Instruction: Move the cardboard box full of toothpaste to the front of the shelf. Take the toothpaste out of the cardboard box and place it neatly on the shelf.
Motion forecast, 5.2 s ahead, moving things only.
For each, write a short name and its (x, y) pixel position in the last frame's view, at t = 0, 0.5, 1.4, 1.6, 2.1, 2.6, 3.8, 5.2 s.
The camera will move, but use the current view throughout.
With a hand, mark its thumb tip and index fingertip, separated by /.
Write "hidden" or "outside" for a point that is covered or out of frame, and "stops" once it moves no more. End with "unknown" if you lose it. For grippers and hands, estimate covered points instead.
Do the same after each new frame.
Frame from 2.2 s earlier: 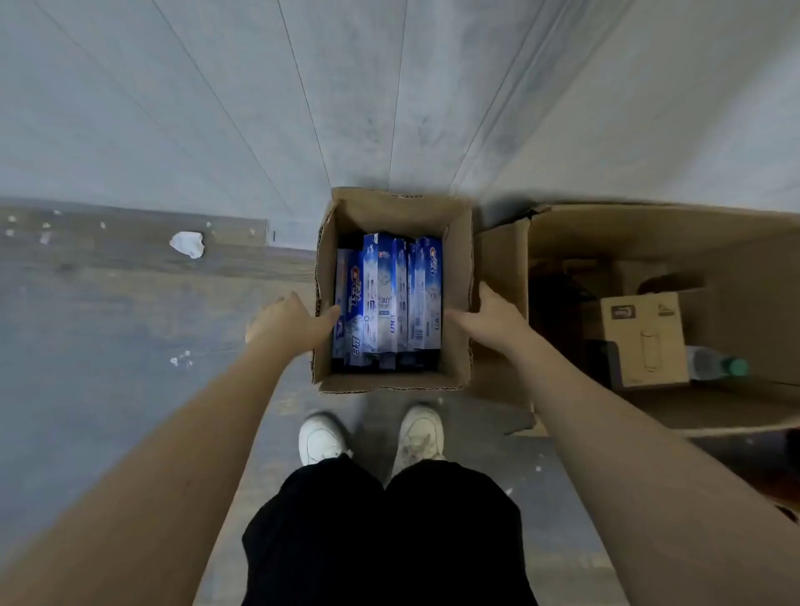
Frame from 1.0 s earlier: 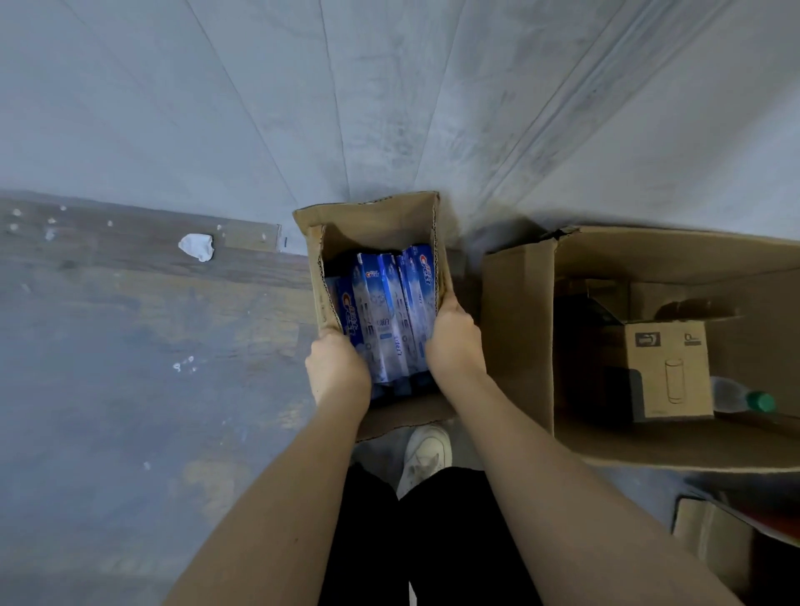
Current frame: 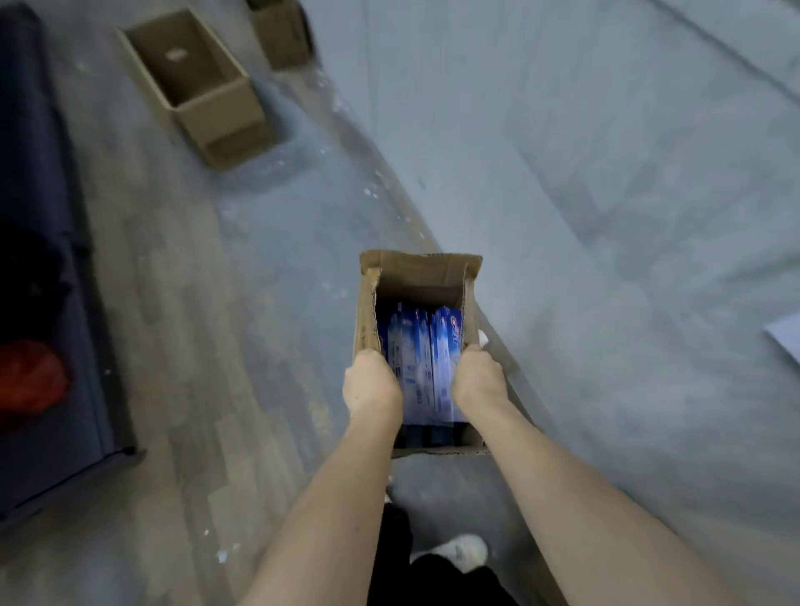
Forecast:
open cardboard box of toothpaste: (419, 352) (293, 292) (241, 183) (213, 169) (117, 134) (55, 116) (32, 186) (86, 238)
left hand: (364, 377)/(371, 372) (218, 318)/(231, 311) (195, 203)/(199, 204) (172, 190)/(175, 192) (78, 153)/(82, 158) (32, 126)/(32, 133) (32, 200)/(39, 206) (86, 228)/(68, 228)
right hand: (474, 375)/(470, 360) (348, 285)/(348, 274) (277, 159)/(273, 160) (249, 142)/(244, 143) (146, 105)/(147, 107) (73, 78)/(72, 87) (32, 144)/(34, 154) (77, 217)/(55, 226)

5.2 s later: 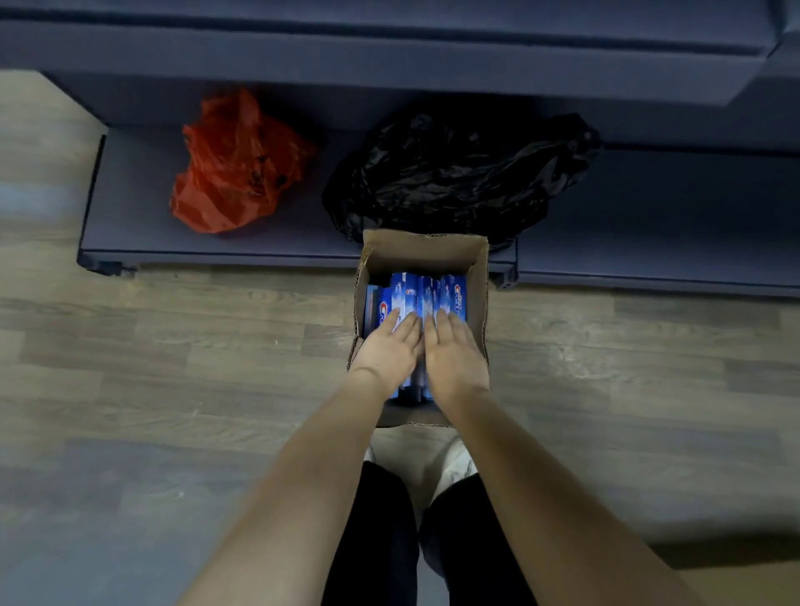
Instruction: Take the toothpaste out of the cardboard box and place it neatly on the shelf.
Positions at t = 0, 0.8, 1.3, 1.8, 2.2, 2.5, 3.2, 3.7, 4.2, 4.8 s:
blue and white Crest toothpaste carton: (405, 327) (405, 327) (398, 329) (389, 329) (389, 329) (384, 322) (380, 323) (381, 321) (376, 340) (256, 272)
blue and white Crest toothpaste carton: (458, 325) (458, 325) (456, 325) (454, 325) (456, 325) (459, 326) (459, 327) (462, 325) (469, 331) (621, 254)
left hand: (401, 359)/(428, 321) (388, 359)/(422, 341) (388, 354)/(417, 338) (388, 349)/(410, 335) (388, 347)/(415, 332) (393, 334)/(409, 318) (391, 335)/(396, 326) (392, 334)/(402, 317) (392, 357)/(399, 336) (273, 344)/(290, 270)
right hand: (435, 351)/(434, 303) (439, 373)/(433, 336) (450, 360)/(434, 332) (450, 362)/(433, 331) (442, 356)/(424, 325) (448, 346)/(429, 321) (451, 349)/(443, 323) (463, 336)/(439, 321) (456, 343)/(445, 323) (576, 291)/(529, 175)

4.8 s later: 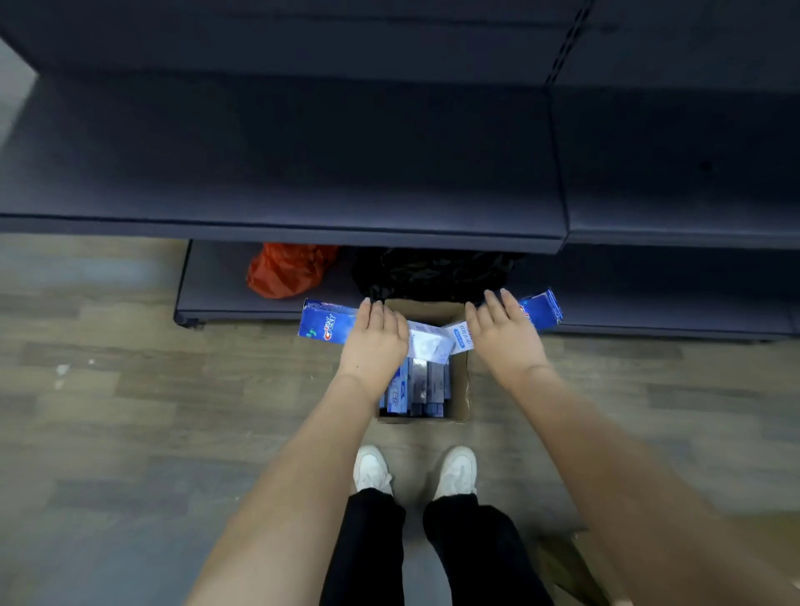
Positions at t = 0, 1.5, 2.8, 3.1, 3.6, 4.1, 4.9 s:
blue and white Crest toothpaste carton: (375, 332) outside outside outside outside outside outside
blue and white Crest toothpaste carton: (500, 324) outside outside outside outside outside outside
left hand: (368, 361)/(376, 330) outside outside outside outside outside outside
right hand: (489, 337)/(468, 293) outside outside outside outside outside outside

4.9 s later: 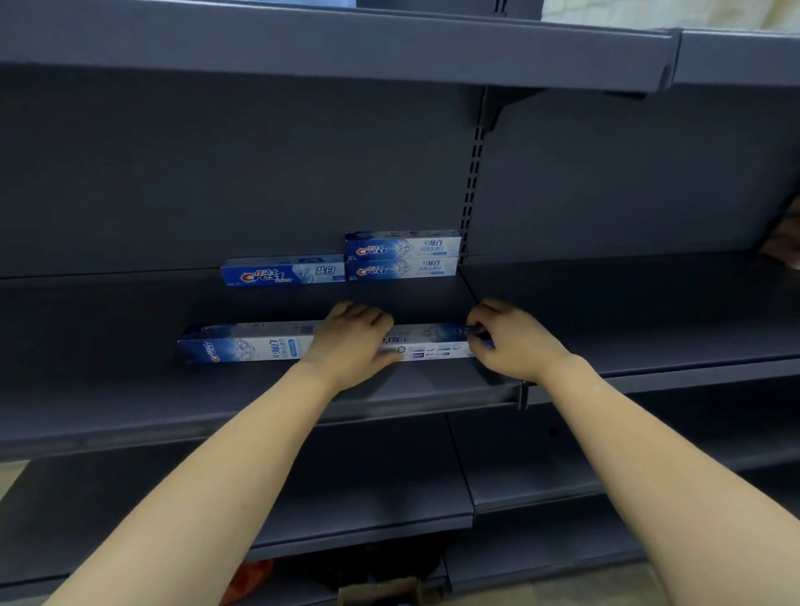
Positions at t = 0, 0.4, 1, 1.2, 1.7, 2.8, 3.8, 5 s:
blue and white Crest toothpaste carton: (258, 342) (258, 342) (258, 342) (258, 342) (258, 342) (258, 342) (258, 342) (282, 344)
blue and white Crest toothpaste carton: (418, 341) (418, 341) (424, 343) (432, 347) (426, 335) (414, 296) (405, 268) (399, 274)
left hand: (403, 355)/(386, 328) (399, 335)/(391, 299) (418, 355)/(413, 331) (406, 344)/(412, 332) (383, 320)/(392, 298) (380, 351)/(379, 321) (399, 291)/(386, 255) (287, 310)/(278, 318)
right hand: (469, 333)/(469, 324) (461, 343)/(458, 300) (464, 316)/(463, 302) (430, 298)/(457, 307) (418, 330)/(408, 286) (455, 351)/(439, 322) (428, 273)/(418, 262) (284, 332)/(309, 340)

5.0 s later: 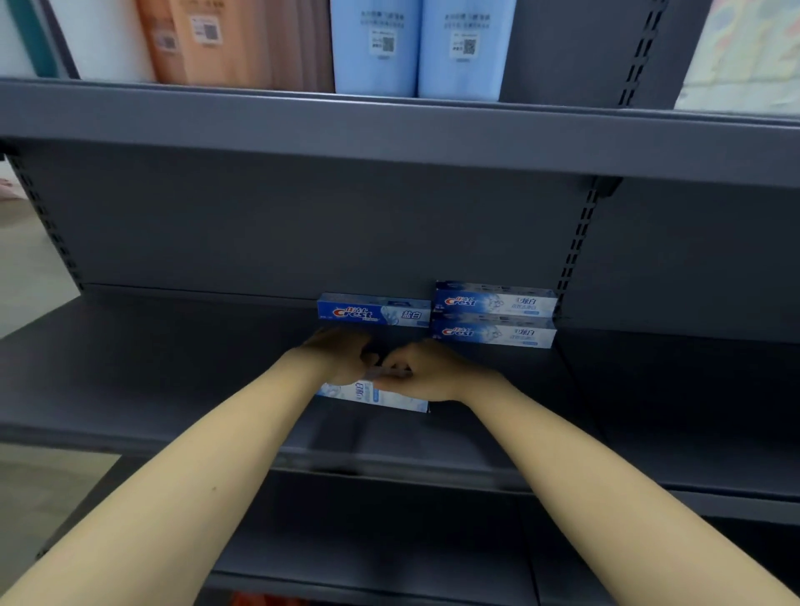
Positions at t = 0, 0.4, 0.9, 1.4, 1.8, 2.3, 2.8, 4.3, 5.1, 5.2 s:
blue and white Crest toothpaste carton: (366, 387) (410, 375) (442, 391) (437, 385) (454, 389) (483, 336) (490, 324) (496, 314) stops
left hand: (376, 355)/(365, 360) (394, 371)/(389, 355) (406, 389)/(408, 373) (403, 387)/(411, 349) (424, 385)/(428, 356) (451, 346)/(460, 319) (441, 351)/(455, 326) (485, 343)/(472, 300) (460, 578)/(481, 550) (446, 597)/(464, 566)
right hand: (373, 379)/(393, 389) (436, 379)/(439, 367) (511, 367)/(492, 346) (455, 383)/(458, 345) (473, 391)/(478, 375) (523, 342)/(518, 313) (525, 324)/(520, 297) (505, 330)/(525, 292) (510, 558)/(514, 511) (498, 593)/(506, 544)

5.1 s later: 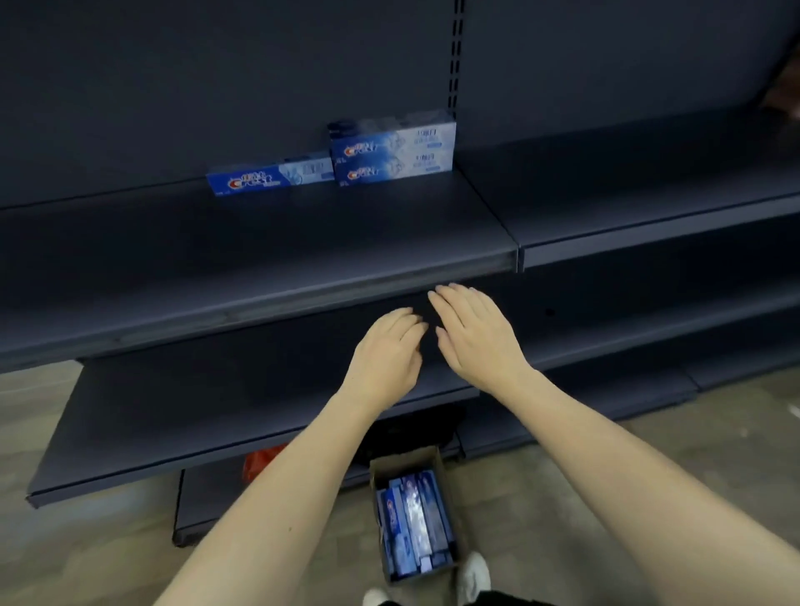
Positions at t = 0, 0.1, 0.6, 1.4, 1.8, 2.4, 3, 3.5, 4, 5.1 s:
light blue Crest toothpaste carton: hidden hidden hidden (399, 521) (397, 529) (398, 514) (371, 448) (353, 369) (359, 319) (318, 240)
blue and white Crest toothpaste carton: (416, 515) (416, 515) (416, 515) (417, 516) (416, 517) (426, 511) (424, 444) (437, 357) (454, 278) (398, 219)
left hand: (407, 357)/(418, 333) (401, 377)/(410, 352) (384, 476)/(395, 447) (401, 525)/(410, 515) (400, 533)/(412, 523) (403, 516)/(409, 504) (366, 456)/(376, 433) (321, 408)/(338, 374) (347, 345)/(334, 320) (324, 235)/(313, 208)
right hand: (440, 327)/(439, 298) (437, 358)/(439, 326) (438, 504)/(444, 459) (423, 523)/(433, 495) (416, 537)/(426, 524) (429, 530)/(440, 515) (443, 465)/(440, 437) (472, 409)/(462, 372) (503, 300)/(481, 265) (414, 219)/(408, 186)

